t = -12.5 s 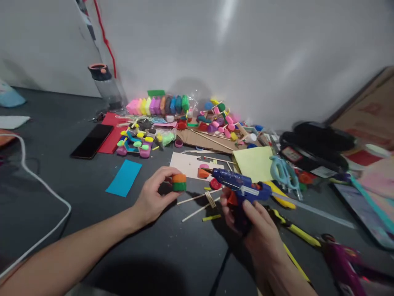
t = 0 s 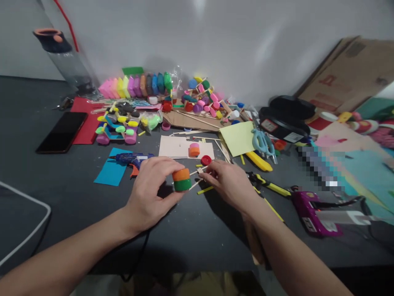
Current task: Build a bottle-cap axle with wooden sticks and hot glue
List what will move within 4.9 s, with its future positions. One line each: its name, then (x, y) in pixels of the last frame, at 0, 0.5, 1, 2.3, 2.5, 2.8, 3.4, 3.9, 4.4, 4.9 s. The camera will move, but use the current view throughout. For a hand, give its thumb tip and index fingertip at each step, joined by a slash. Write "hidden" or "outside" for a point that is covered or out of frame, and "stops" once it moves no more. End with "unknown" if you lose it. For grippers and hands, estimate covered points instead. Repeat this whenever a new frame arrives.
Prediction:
orange and green bottle-cap wheel: (182, 179) (185, 183) (185, 184) (185, 182) (189, 186) (190, 184) (196, 191) stops
bundle of short wooden sticks: (203, 170) (207, 169) (204, 176) (203, 175) (206, 177) (208, 177) stops
left hand: (182, 183)/(184, 170) (185, 187)/(187, 174) (187, 189)/(187, 174) (188, 190)/(188, 174) (192, 195)/(194, 175) (191, 195)/(199, 172) (193, 181)/(201, 188) (192, 182)/(199, 190) stops
right hand: (203, 172)/(207, 176) (204, 171)/(207, 175) (201, 178)/(207, 181) (202, 181)/(202, 166) (203, 183)/(201, 174) (202, 183)/(202, 176) (206, 182)/(207, 182) (205, 180)/(207, 185) (204, 182)/(207, 185) (203, 183)/(206, 186)

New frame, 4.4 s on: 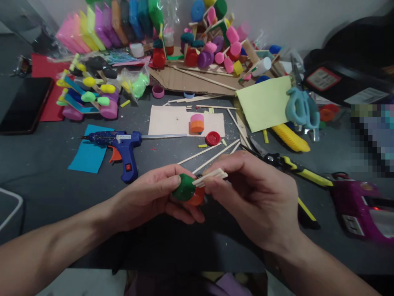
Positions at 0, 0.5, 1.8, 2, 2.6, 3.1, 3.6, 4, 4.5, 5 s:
orange and green bottle-cap wheel: (188, 190) (188, 191) (185, 184) (182, 179) (183, 177) (183, 178) (180, 171) stops
bundle of short wooden sticks: (210, 178) (210, 179) (218, 178) (212, 172) (209, 171) (209, 171) (200, 168) (197, 172) stops
left hand: (187, 175)/(196, 186) (186, 176)/(197, 188) (178, 202)/(181, 168) (176, 194)/(178, 166) (176, 189)/(185, 169) (179, 186)/(182, 170) (174, 175)/(178, 162) (174, 177)/(181, 167) stops
right hand: (204, 177)/(207, 183) (202, 179)/(205, 185) (184, 207)/(188, 175) (201, 190)/(200, 165) (207, 166)/(212, 184) (205, 167)/(209, 184) (207, 156)/(212, 176) (202, 166)/(203, 174) (200, 169)/(199, 176) (201, 175)/(198, 172)

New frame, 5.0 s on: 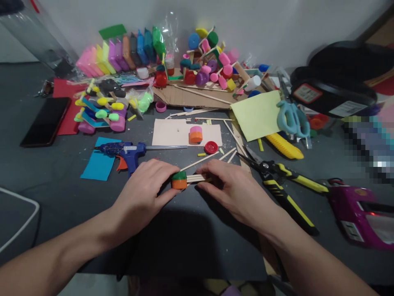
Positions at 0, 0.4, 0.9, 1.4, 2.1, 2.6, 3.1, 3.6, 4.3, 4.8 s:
left hand: (177, 184)/(179, 173) (178, 184)/(179, 174) (179, 185)/(179, 175) (178, 184)/(179, 174) (179, 185)/(179, 173) (180, 186)/(180, 174) (186, 195)/(179, 166) (165, 180)/(178, 173) (182, 167)/(184, 156) (167, 161)/(175, 147)
right hand: (201, 182)/(198, 179) (198, 179)/(200, 183) (197, 178)/(196, 183) (197, 178)/(197, 184) (196, 178)/(196, 180) (194, 179)/(194, 181) (209, 165)/(205, 160) (244, 140)/(240, 137) (246, 130)/(242, 131) (212, 148)/(214, 141)

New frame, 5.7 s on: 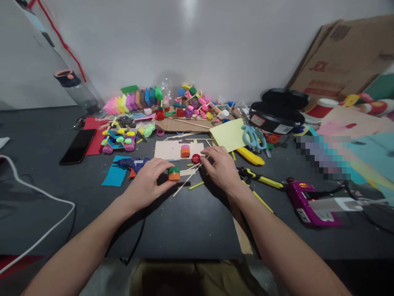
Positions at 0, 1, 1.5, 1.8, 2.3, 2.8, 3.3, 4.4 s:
orange and green bottle-cap wheel: (174, 173) (177, 181) (174, 174) (177, 178) (181, 180) (179, 182) (178, 183) (168, 172)
bundle of short wooden sticks: (187, 173) (195, 181) (187, 171) (189, 171) (182, 172) (173, 179) (175, 189) (182, 169)
pink and orange bottle-cap wheel: (185, 150) (185, 150) (185, 150) (185, 150) (185, 150) (185, 150) (185, 150) (193, 154)
left hand: (175, 179)/(176, 170) (174, 188)/(175, 168) (175, 177)/(173, 170) (177, 181)/(176, 172) (179, 188)/(178, 174) (181, 188)/(180, 173) (179, 189)/(179, 173) (168, 175)/(169, 168)
right hand: (201, 157)/(199, 155) (193, 167)/(190, 161) (190, 183)/(185, 168) (194, 171)/(186, 161) (182, 190)/(183, 173) (181, 191)/(181, 174) (183, 189)/(179, 171) (193, 159)/(190, 150)

